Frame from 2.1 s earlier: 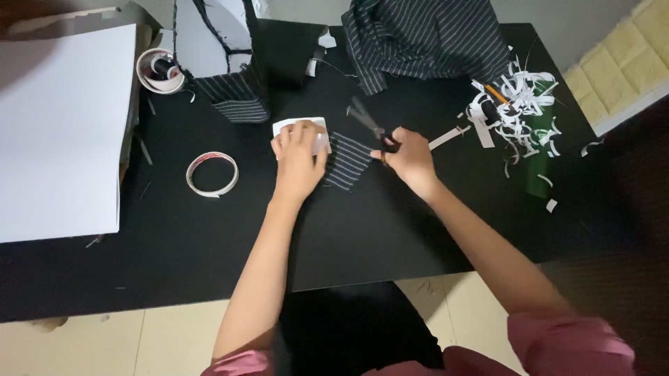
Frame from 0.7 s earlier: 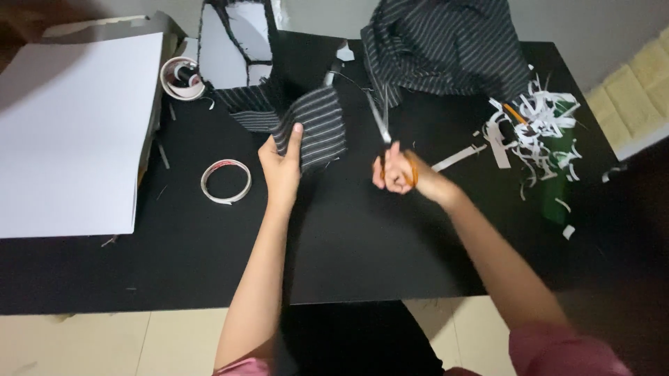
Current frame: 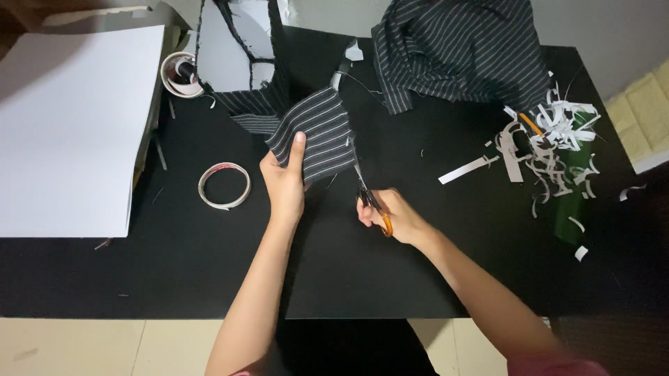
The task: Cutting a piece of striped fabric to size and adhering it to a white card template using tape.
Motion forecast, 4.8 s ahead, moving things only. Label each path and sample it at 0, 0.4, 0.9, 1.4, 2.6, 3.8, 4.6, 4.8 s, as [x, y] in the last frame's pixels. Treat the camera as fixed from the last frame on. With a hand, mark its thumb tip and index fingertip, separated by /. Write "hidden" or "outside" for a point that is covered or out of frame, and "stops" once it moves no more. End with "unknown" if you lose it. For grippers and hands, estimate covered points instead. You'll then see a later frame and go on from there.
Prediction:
orange-handled scissors: [365, 191] [365, 189] [364, 185] [362, 184] [364, 186] [417, 151] [389, 165] [362, 195]
small striped fabric piece: [317, 136] [317, 136] [313, 134] [312, 135] [313, 144] [341, 164] [297, 135] [300, 136]
left hand: [298, 135]/[301, 151] [299, 137]/[304, 153] [295, 133]/[301, 146] [293, 131]/[301, 145] [295, 132]/[301, 147] [337, 147]/[332, 155] [294, 119]/[295, 138] [298, 130]/[297, 151]
right hand: [357, 209]/[361, 221] [352, 204]/[365, 221] [350, 203]/[367, 219] [353, 205]/[371, 224] [357, 207]/[368, 224] [381, 172]/[379, 165] [380, 183]/[367, 202] [356, 212]/[349, 222]

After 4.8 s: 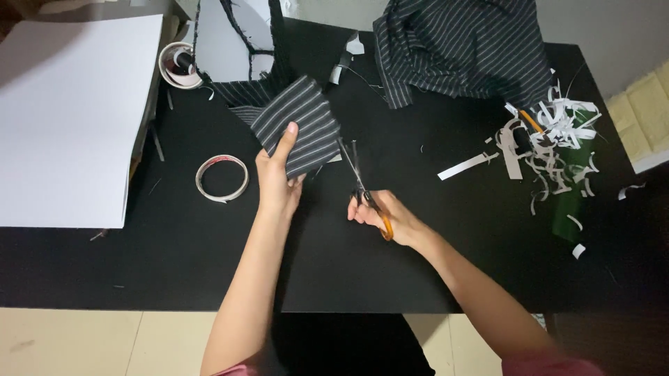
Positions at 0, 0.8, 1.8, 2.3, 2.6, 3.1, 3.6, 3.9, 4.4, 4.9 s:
orange-handled scissors: [362, 188] [369, 183] [369, 178] [369, 182] [366, 181] [387, 160] [367, 186] [348, 200] [365, 198] [362, 192]
small striped fabric piece: [300, 126] [323, 137] [325, 137] [325, 148] [316, 148] [302, 137] [300, 141] [300, 144] [335, 158] [335, 159]
left hand: [298, 120]/[297, 143] [315, 131]/[315, 142] [317, 136]/[318, 152] [317, 136]/[315, 154] [313, 119]/[314, 141] [295, 126]/[299, 132] [297, 123]/[292, 128] [292, 127]/[287, 129] [324, 139]/[323, 140] [327, 139]/[329, 152]
right hand: [355, 204]/[348, 215] [355, 201]/[352, 210] [353, 197]/[363, 214] [357, 193]/[364, 219] [357, 198]/[363, 218] [396, 175]/[381, 210] [371, 194]/[378, 224] [349, 211]/[356, 244] [350, 202]/[351, 226] [346, 202]/[358, 230]

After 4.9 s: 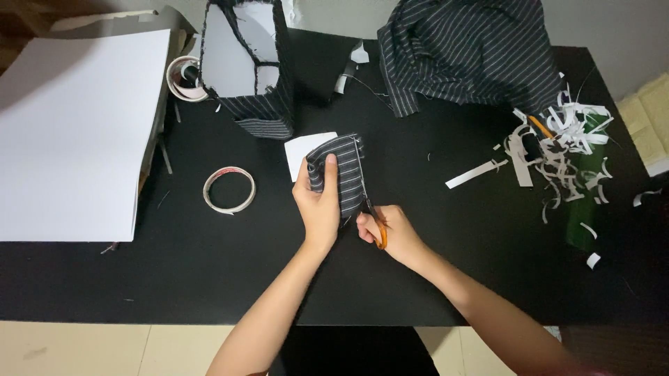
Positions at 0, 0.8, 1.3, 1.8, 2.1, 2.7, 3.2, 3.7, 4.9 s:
orange-handled scissors: [369, 204] [365, 199] [410, 163] [362, 204] [378, 193] [380, 191] [377, 197] [382, 190] [467, 145]
small striped fabric piece: [341, 172] [335, 176] [323, 164] [316, 162] [347, 175] [353, 181] [346, 177] [354, 180] [378, 201]
left hand: [333, 153]/[335, 165] [327, 153]/[334, 166] [319, 143]/[326, 165] [315, 144]/[316, 152] [348, 161]/[348, 169] [359, 162]/[360, 174] [348, 158]/[352, 170] [359, 164]/[361, 175] [389, 195]/[386, 195]
right hand: [353, 214]/[365, 242] [364, 213]/[368, 243] [399, 175]/[388, 211] [357, 218]/[372, 246] [364, 204]/[371, 231] [365, 199]/[375, 229] [362, 205]/[370, 229] [365, 198]/[376, 226] [469, 157]/[484, 156]

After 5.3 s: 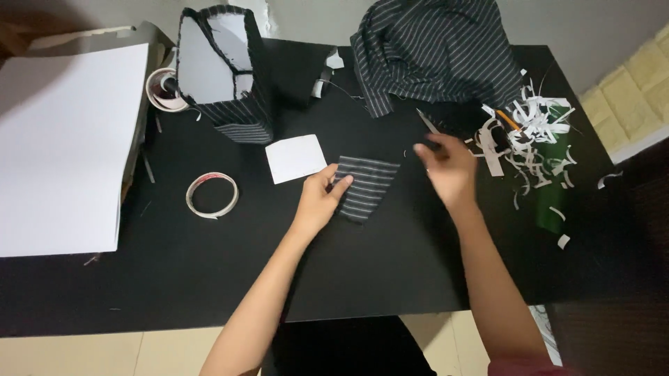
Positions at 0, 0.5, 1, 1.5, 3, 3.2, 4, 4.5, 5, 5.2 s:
small striped fabric piece: [365, 188] [361, 187] [347, 208] [349, 178] [344, 210] [343, 191] [345, 171] [343, 178] [347, 191] [355, 193]
white card template: [296, 158] [298, 156] [307, 168] [326, 154] [345, 169] [345, 185] [346, 172] [343, 177] [347, 190] [354, 193]
left hand: [350, 180]/[354, 173] [285, 163]/[266, 147] [310, 185]/[283, 156] [309, 156]/[301, 144] [328, 174]/[335, 169] [317, 171]/[324, 167] [325, 154]/[328, 139] [328, 161]/[329, 157] [319, 173]/[313, 177] [350, 194]/[344, 192]
right hand: [416, 149]/[428, 140] [387, 169]/[395, 147] [357, 191]/[349, 190] [370, 174]/[379, 139] [365, 172]/[359, 171] [357, 186]/[355, 185] [373, 172]/[379, 138] [371, 167]/[367, 173] [368, 179]/[372, 176] [367, 186]/[372, 183]

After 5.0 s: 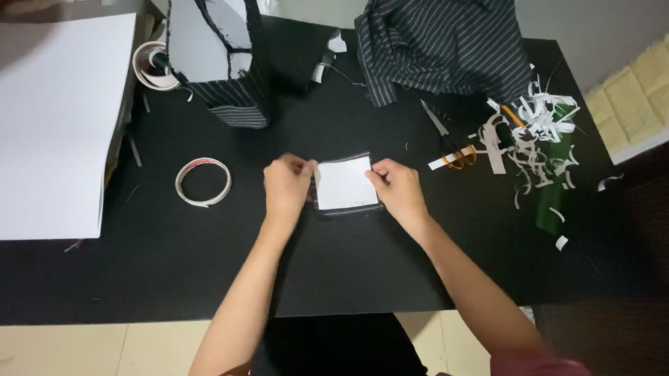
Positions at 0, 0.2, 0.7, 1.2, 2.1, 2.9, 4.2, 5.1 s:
left hand: [317, 165]/[311, 169] [349, 188]/[344, 186] [357, 208]/[362, 194] [350, 211]/[360, 196] [352, 212]/[360, 195] [350, 214]/[360, 197] [351, 215]/[359, 195] [356, 218]/[360, 198]
right hand: [368, 173]/[372, 171] [366, 180]/[371, 178] [367, 175]/[373, 173] [360, 178]/[355, 164] [359, 182]/[354, 169] [362, 185]/[360, 164] [344, 173]/[330, 162] [343, 176]/[325, 171]

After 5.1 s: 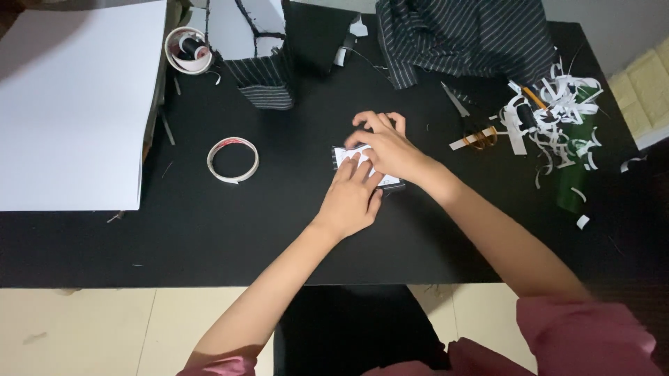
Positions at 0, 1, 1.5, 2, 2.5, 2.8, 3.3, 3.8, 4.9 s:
left hand: [381, 192]/[383, 173] [384, 195]/[386, 173] [385, 194]/[386, 171] [385, 195]/[385, 171] [385, 195]/[385, 173] [385, 194]/[386, 172] [385, 194]/[385, 172] [360, 175]/[362, 163] [383, 184]/[385, 166]
right hand: [367, 153]/[350, 148] [373, 156]/[369, 152] [377, 156]/[371, 145] [379, 156]/[381, 151] [379, 155]/[389, 143] [378, 154]/[389, 149] [381, 160]/[385, 155] [384, 157]/[383, 155] [365, 138]/[373, 131]

